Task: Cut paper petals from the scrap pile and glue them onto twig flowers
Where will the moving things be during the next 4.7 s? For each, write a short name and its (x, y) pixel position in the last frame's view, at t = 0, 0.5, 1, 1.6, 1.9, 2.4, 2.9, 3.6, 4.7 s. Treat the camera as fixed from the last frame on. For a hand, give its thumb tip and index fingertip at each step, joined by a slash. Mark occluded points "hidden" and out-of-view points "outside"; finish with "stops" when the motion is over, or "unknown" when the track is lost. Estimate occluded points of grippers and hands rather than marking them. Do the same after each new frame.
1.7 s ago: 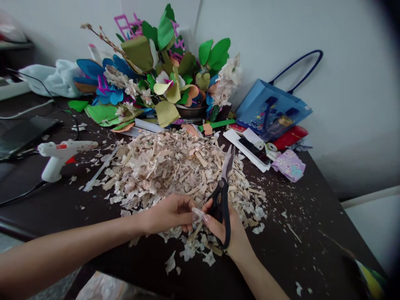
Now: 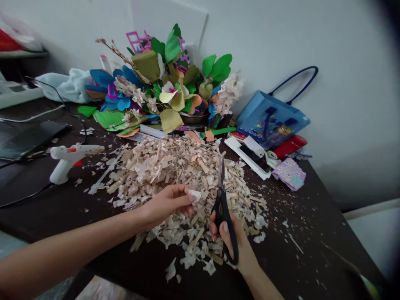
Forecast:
black-handled scissors: (221, 198) (204, 207) (204, 209) (204, 209) (210, 206) (210, 208) (204, 209) stops
small whitish paper piece: (195, 195) (189, 181) (188, 182) stops
left hand: (199, 196)/(192, 201) (190, 182)/(186, 187) stops
right hand: (219, 218)/(212, 221) (206, 233)/(202, 238) (207, 234)/(205, 241) (208, 235)/(208, 241) (216, 233)/(210, 236) (220, 233)/(207, 235) (208, 236)/(205, 240) (205, 237)/(204, 242) (205, 232)/(208, 242)

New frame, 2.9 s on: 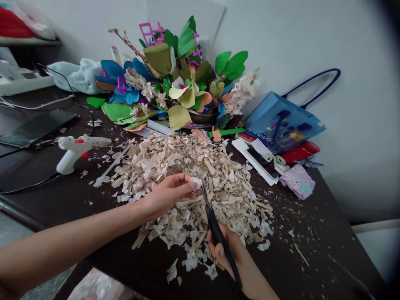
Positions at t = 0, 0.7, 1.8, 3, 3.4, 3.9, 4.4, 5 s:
right hand: (214, 241)/(209, 244) (211, 242)/(208, 246) (211, 237)/(212, 246) (213, 241)/(218, 248) (213, 238)/(219, 247) (219, 241)/(217, 246) (216, 238)/(218, 247) (214, 237)/(220, 247)

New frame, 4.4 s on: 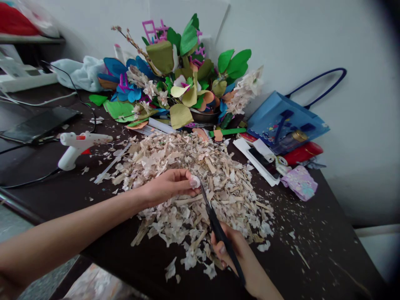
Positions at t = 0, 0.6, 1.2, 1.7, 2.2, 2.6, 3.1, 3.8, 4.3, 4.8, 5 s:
black-handled scissors: (211, 212) (210, 211) (211, 212) (210, 212) (211, 212) (211, 212) (212, 213) (220, 204) (225, 206) (251, 206) (240, 205)
small whitish paper piece: (196, 182) (195, 181) (195, 182) (196, 182) (196, 182) (195, 182) (195, 183) (206, 218) (210, 223) (213, 227) (209, 228)
left hand: (199, 183)/(195, 185) (198, 183)/(194, 186) (198, 184)/(194, 186) (199, 184)/(195, 187) (198, 184)/(195, 186) (197, 183)/(194, 186) (198, 185)/(194, 187) (207, 219)/(208, 222) (207, 250)/(218, 261) (213, 233)/(209, 228) (212, 228)/(204, 227)
right hand: (215, 237)/(217, 246) (213, 236)/(219, 246) (216, 240)/(215, 245) (215, 237)/(217, 246) (213, 237)/(218, 248) (213, 238)/(218, 247) (218, 243)/(220, 250) (218, 232)/(215, 237) (215, 245)/(214, 236) (221, 227)/(226, 225) (216, 228)/(220, 226)

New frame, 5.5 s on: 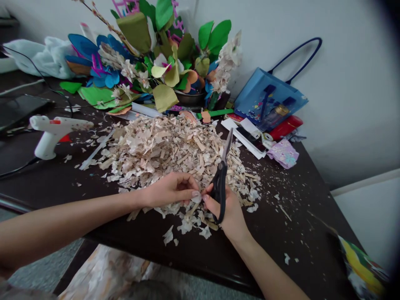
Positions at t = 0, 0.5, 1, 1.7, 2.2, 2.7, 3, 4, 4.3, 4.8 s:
black-handled scissors: (221, 171) (220, 171) (199, 184) (200, 182) (201, 182) (200, 181) (200, 182) (207, 177) (202, 180) (198, 183)
small whitish paper piece: (197, 197) (195, 182) (186, 158) (184, 154) (184, 158) (184, 158) (184, 158) (192, 168) (185, 153) (183, 155)
left hand: (199, 196)/(197, 194) (197, 183)/(192, 185) (189, 158)/(184, 163) (185, 154)/(180, 159) (187, 159)/(181, 159) (186, 159)/(182, 159) (186, 159)/(182, 160) (190, 165)/(189, 173) (183, 151)/(181, 159) (184, 152)/(180, 158)
right hand: (202, 195)/(208, 192) (211, 195)/(207, 195) (197, 203)/(201, 208) (201, 204)/(199, 210) (201, 204)/(200, 208) (200, 204)/(201, 209) (200, 204)/(201, 209) (205, 195)/(203, 203) (200, 198)/(203, 206) (194, 203)/(201, 211)

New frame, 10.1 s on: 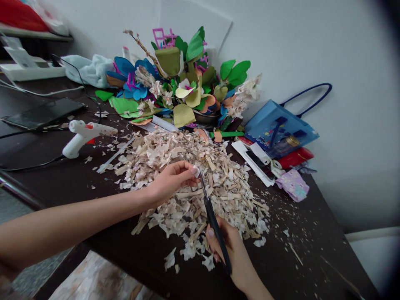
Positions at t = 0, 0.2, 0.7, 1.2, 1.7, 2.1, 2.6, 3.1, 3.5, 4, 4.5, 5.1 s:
black-handled scissors: (208, 204) (208, 204) (211, 205) (215, 206) (217, 208) (219, 208) (225, 204) (220, 199) (224, 199) stops
small whitish paper piece: (196, 171) (195, 170) (199, 168) (199, 172) (199, 176) (200, 178) (200, 177) (205, 197) (208, 206) (213, 217) stops
left hand: (199, 170)/(194, 174) (199, 168)/(194, 173) (200, 169)/(195, 174) (202, 175)/(198, 176) (202, 177)/(199, 181) (202, 179)/(199, 182) (202, 178)/(199, 181) (203, 194)/(208, 200) (207, 218)/(211, 228) (212, 211)/(209, 212) (213, 221)/(206, 221) (212, 220)/(206, 221)
right hand: (205, 227)/(210, 239) (205, 227)/(210, 238) (208, 227)/(211, 234) (216, 226)/(218, 235) (220, 229)/(225, 238) (224, 231)/(228, 237) (221, 222)/(229, 229) (234, 211)/(231, 208) (215, 226)/(210, 230) (215, 218)/(215, 227) (215, 220)/(214, 228) (213, 221)/(214, 228)

